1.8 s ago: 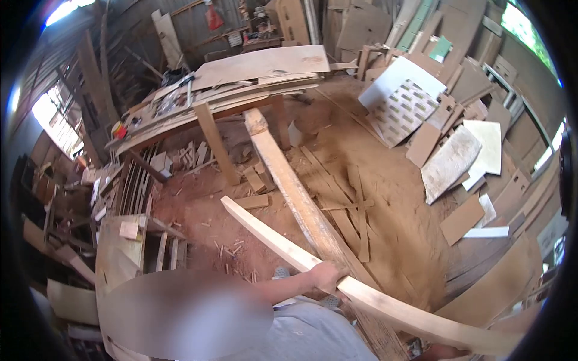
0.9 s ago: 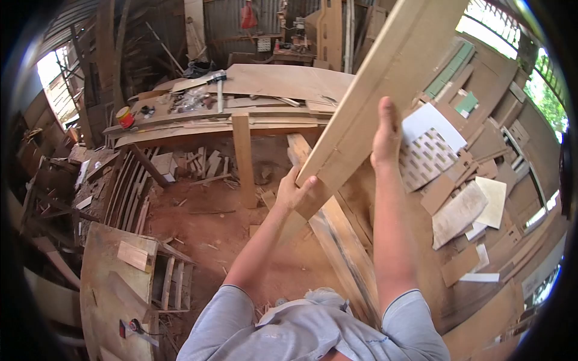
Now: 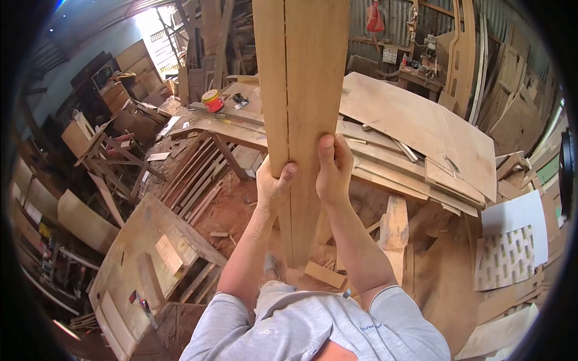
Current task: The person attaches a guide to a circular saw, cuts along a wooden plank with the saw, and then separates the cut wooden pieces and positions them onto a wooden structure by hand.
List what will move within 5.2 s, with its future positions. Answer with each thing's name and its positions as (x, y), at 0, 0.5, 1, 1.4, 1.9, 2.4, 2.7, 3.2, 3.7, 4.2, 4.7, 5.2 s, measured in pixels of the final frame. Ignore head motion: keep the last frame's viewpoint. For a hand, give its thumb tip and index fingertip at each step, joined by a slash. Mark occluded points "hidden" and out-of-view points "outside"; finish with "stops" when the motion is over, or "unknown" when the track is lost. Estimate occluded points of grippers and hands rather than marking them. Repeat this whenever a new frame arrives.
long wooden plank with a lengthwise line: (304, 126) (310, 82) (317, 93) (319, 86) hidden hidden hidden hidden hidden (338, 257) stops
left hand: (294, 166)/(289, 154) (299, 112)/(301, 108) (313, 91)/(316, 93) (316, 97)/(306, 92) (355, 301)/(363, 295) outside outside unknown
right hand: (324, 139)/(317, 148) (311, 94)/(311, 101) (322, 137)/(333, 140) (326, 168)/(332, 170) (379, 311)/(379, 310) outside outside unknown

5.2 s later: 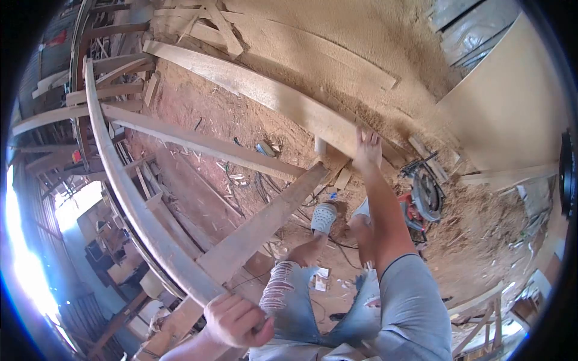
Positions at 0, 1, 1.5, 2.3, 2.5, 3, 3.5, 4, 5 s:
long pale wooden plank: (266, 92) (118, 312) (77, 321) outside outside (137, 303) (162, 305) outside (147, 284)
left hand: (268, 317)/(257, 319) (178, 341)/(211, 319) (129, 344)/(152, 359) (173, 241)/(199, 217) (159, 269)/(183, 246) (135, 301)/(153, 329) (129, 283)/(138, 271) (142, 291)/(147, 291) (152, 283)/(121, 258)

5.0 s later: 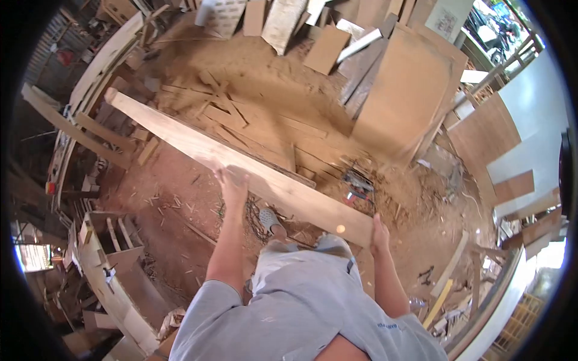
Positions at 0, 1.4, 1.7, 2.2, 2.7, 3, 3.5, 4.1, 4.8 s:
long pale wooden plank: (248, 171) (163, 130) (141, 118) (131, 109) (116, 105) (115, 103) (115, 103) (116, 103) (121, 96)
left hand: (247, 177)/(221, 165) (170, 206)/(169, 208) (154, 209)/(157, 213) (108, 151)/(109, 155) (110, 101)/(107, 105) (110, 99)/(108, 104) (111, 99)/(109, 103) (111, 99)/(109, 103) (114, 95)/(111, 101)
right hand: (377, 216)/(371, 216) (197, 163)/(194, 142) (162, 145)/(161, 127) (133, 121)/(132, 110) (124, 122)/(129, 108) (121, 123)/(129, 109) (120, 122)/(129, 109) (121, 121)/(130, 109) (129, 96)/(135, 94)

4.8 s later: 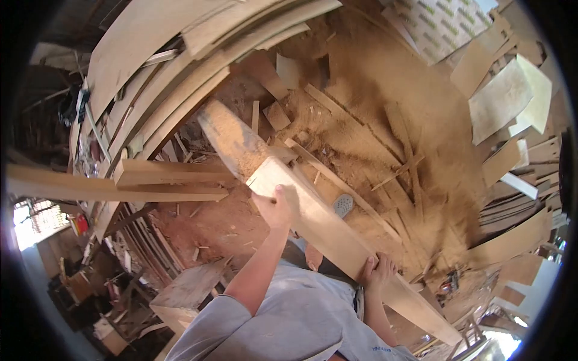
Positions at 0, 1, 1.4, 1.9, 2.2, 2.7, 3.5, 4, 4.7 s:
long pale wooden plank: (348, 248) (348, 242) (349, 264) (350, 264) (351, 272) (378, 282) (390, 308) (402, 300) (406, 299)
left hand: (279, 187)/(256, 185) (275, 189)/(261, 188) (276, 188)/(248, 188) (284, 258)/(282, 245) (279, 268)/(278, 256) (362, 301)/(377, 290) (377, 326)/(406, 310) (391, 311)/(401, 300) (395, 311)/(416, 294)
right hand: (371, 257)/(382, 251) (371, 256)/(379, 251) (370, 260)/(380, 255) (343, 273)/(367, 262) (340, 279)/(362, 263) (387, 319)/(415, 313) (399, 335)/(419, 319) (414, 331)/(426, 320) (418, 328)/(441, 312)

